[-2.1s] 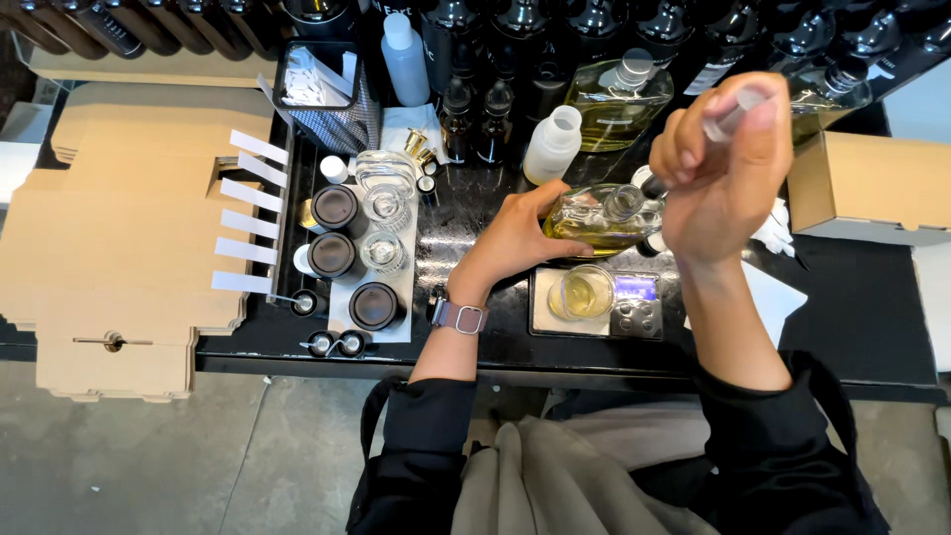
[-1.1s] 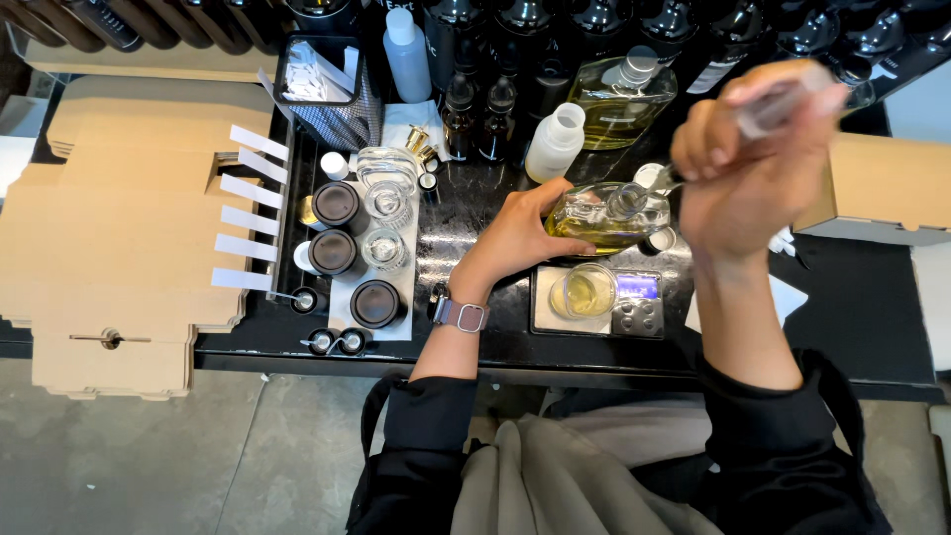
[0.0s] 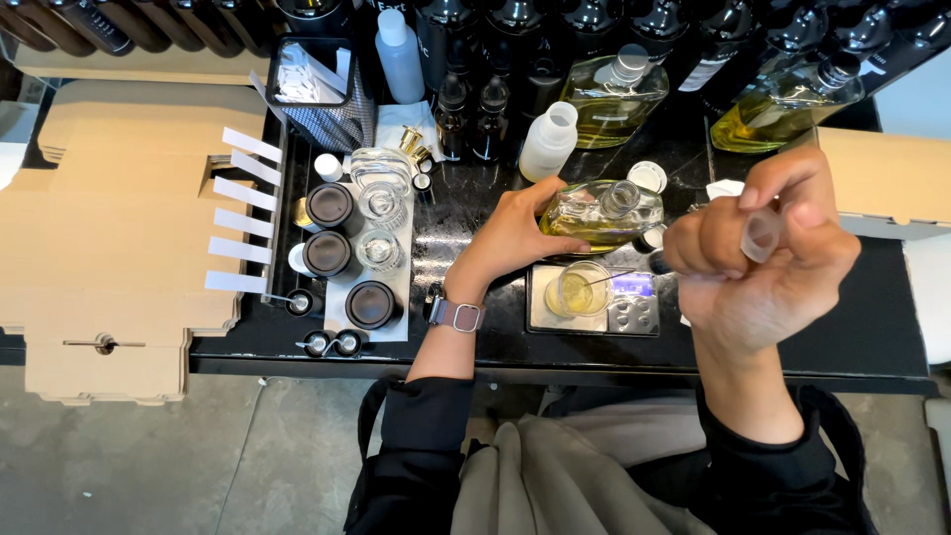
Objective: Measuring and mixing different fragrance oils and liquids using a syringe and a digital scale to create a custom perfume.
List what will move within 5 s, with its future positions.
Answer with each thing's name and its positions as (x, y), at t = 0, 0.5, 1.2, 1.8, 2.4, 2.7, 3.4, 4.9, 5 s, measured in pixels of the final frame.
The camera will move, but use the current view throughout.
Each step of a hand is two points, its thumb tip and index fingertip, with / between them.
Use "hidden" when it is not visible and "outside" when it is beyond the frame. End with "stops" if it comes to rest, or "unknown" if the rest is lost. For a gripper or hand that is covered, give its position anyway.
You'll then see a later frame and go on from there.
clear plastic syringe with long needle: (707, 251) (852, 153) (695, 145) (679, 140) (819, 238) (762, 248) (730, 247) (801, 310) (764, 286)
right hand: (796, 208)/(752, 212) outside/(942, 192) (770, 86)/(726, 99) (761, 69)/(706, 75) outside/(922, 256) (923, 198)/(794, 219) (819, 204)/(769, 224) (742, 364)/(715, 347) (744, 325)/(718, 309)

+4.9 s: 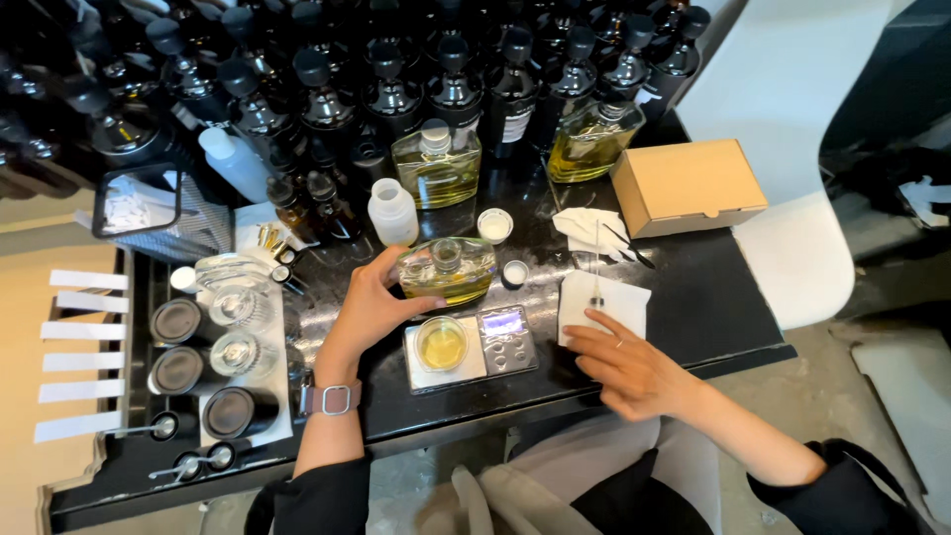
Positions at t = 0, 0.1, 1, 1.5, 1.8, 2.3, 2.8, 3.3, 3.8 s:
clear plastic syringe with long needle: (599, 324) (546, 327) stops
silver screw cap: (514, 273) (514, 273) (446, 241) (451, 242) (448, 245) (446, 247) stops
right hand: (593, 379)/(573, 368) (585, 343)/(564, 333) (438, 261)/(439, 229) (431, 268)/(460, 231) (433, 259)/(427, 230) (469, 249)/(473, 183) (460, 249)/(463, 186) (447, 260)/(455, 189) (458, 265)/(463, 192)

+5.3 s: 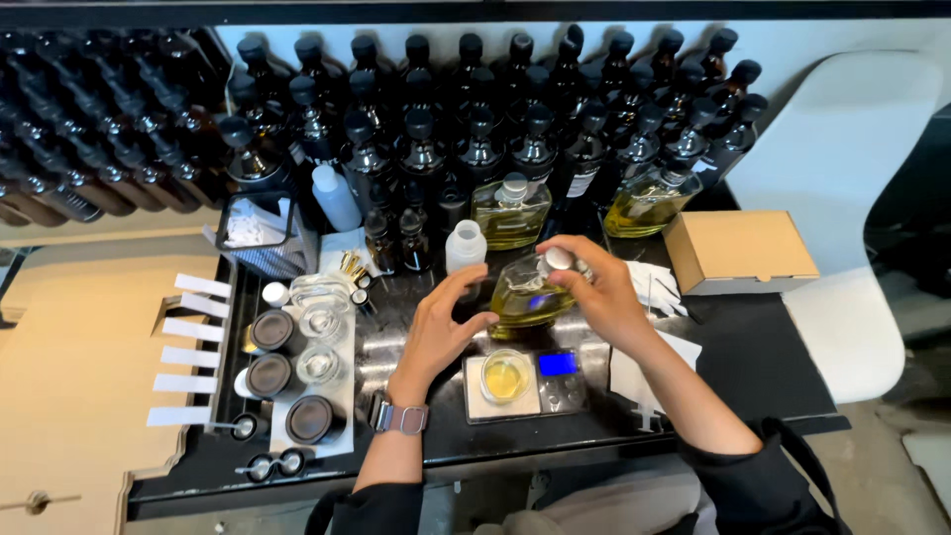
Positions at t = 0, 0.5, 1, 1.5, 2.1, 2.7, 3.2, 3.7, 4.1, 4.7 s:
flat glass bottle of yellow oil: (532, 293) (584, 216) (578, 208) (556, 217) stops
silver screw cap: (557, 260) (607, 191) (597, 186) stops
labelled flat glass bottle of yellow oil: (511, 215) (511, 215) (511, 215) (511, 215) (532, 221) (511, 308) stops
silver screw cap: (514, 186) (514, 186) (514, 186) (514, 186) (561, 187) (525, 286) (524, 287) (526, 283) (523, 287) hidden
left hand: (510, 322)/(490, 271) (495, 299)/(487, 290) (494, 297)/(486, 289) (485, 301)/(488, 288) (496, 312)/(478, 265) (512, 340)/(502, 291) (514, 337)/(500, 299) stops
right hand: (543, 272)/(540, 245) (594, 200)/(592, 180) (586, 192)/(590, 172) (497, 201)/(502, 166) (545, 199)/(549, 177) (513, 300)/(513, 273) (517, 299)/(505, 281) (512, 299)/(514, 267) (516, 298)/(507, 263) (530, 300)/(519, 285)

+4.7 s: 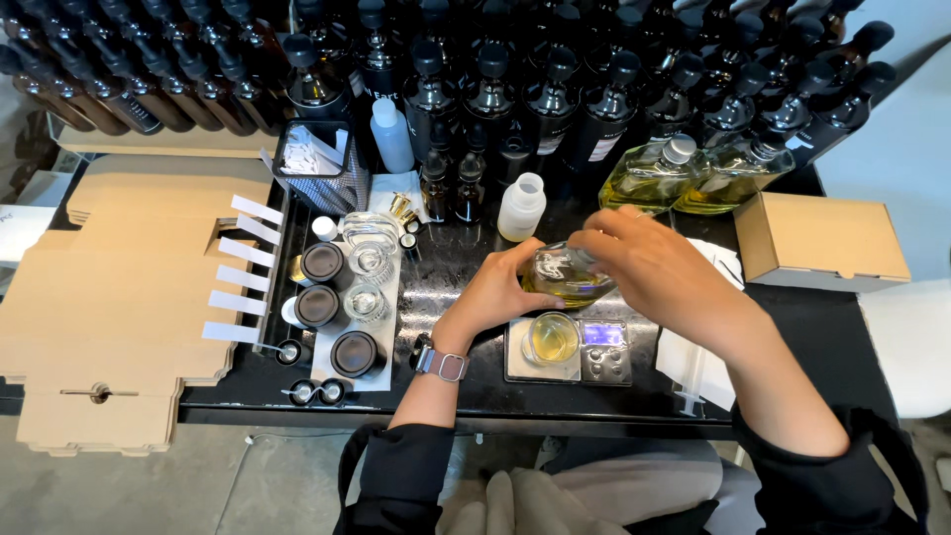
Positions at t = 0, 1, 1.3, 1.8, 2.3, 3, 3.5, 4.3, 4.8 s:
clear plastic syringe with long needle: (695, 370) (706, 362) (713, 352) (810, 330) (881, 212) (627, 201) (631, 202) (664, 281) (643, 282)
right hand: (593, 268)/(584, 251) (717, 415)/(685, 410) (698, 411)/(678, 393) (869, 330)/(863, 323) outside (672, 154)/(630, 165) (688, 156)/(639, 154) (781, 239)/(695, 262) (714, 239)/(664, 250)

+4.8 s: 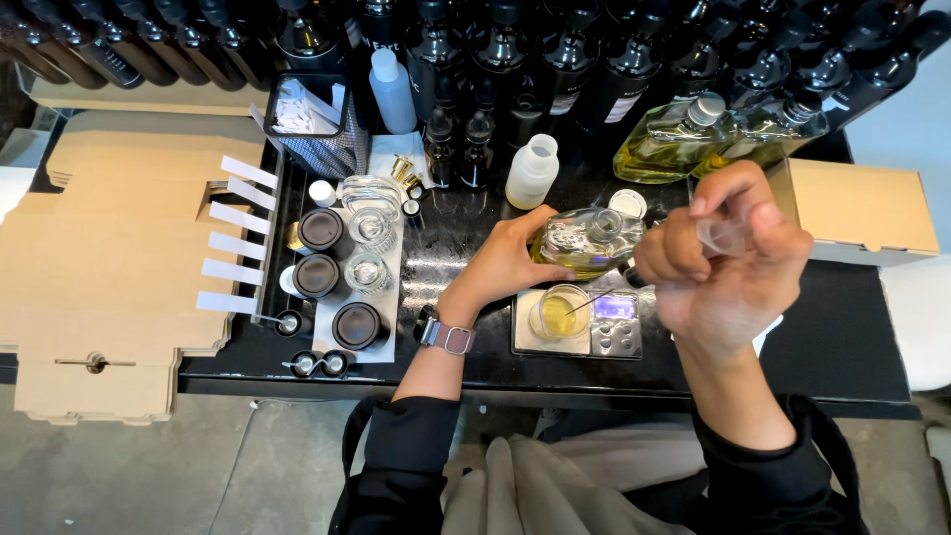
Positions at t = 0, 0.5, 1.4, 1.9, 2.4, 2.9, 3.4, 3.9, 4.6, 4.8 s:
clear plastic syringe with long needle: (681, 256) (846, 215) (640, 179) (650, 179) (735, 252) (671, 258) (668, 259) (731, 180) (643, 177) (644, 170)
right hand: (762, 208)/(701, 219) outside/(913, 200) (694, 130)/(650, 137) (724, 129)/(662, 142) (934, 228)/(789, 234) (756, 217)/(694, 218) (731, 221)/(699, 224) (835, 153)/(784, 155) (695, 123)/(656, 122) (693, 114)/(648, 108)

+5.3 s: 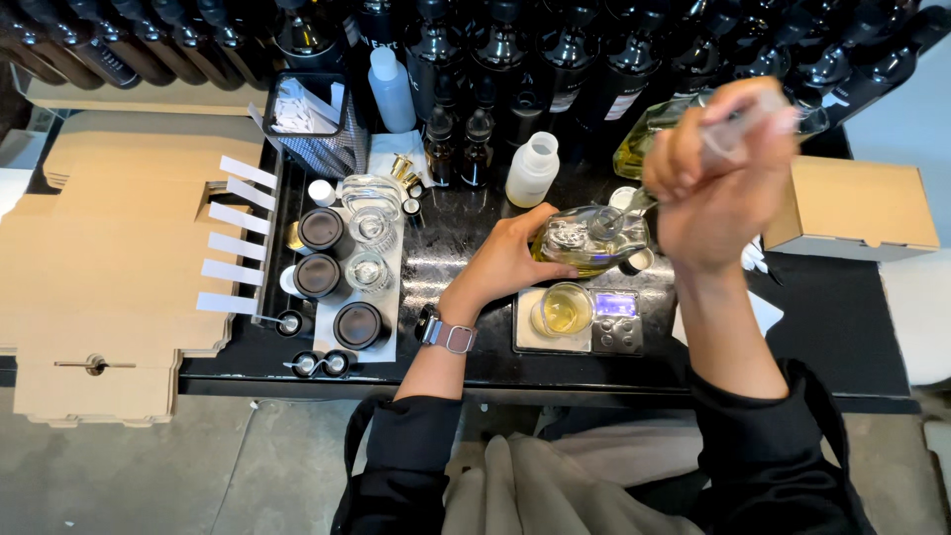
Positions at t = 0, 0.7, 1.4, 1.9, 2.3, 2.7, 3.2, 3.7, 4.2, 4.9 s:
clear plastic syringe with long needle: (688, 166) (692, 257) (668, 257) (823, 182) (647, 175) (642, 167) (659, 165) (750, 259) (683, 265) (832, 248)
right hand: (776, 114)/(701, 131) (812, 218)/(718, 222) (728, 221)/(690, 222) outside/(889, 157) (704, 132)/(659, 135) (693, 116)/(653, 113) (728, 109)/(672, 131) (923, 255)/(819, 232) (779, 232)/(711, 228) outside/(912, 230)

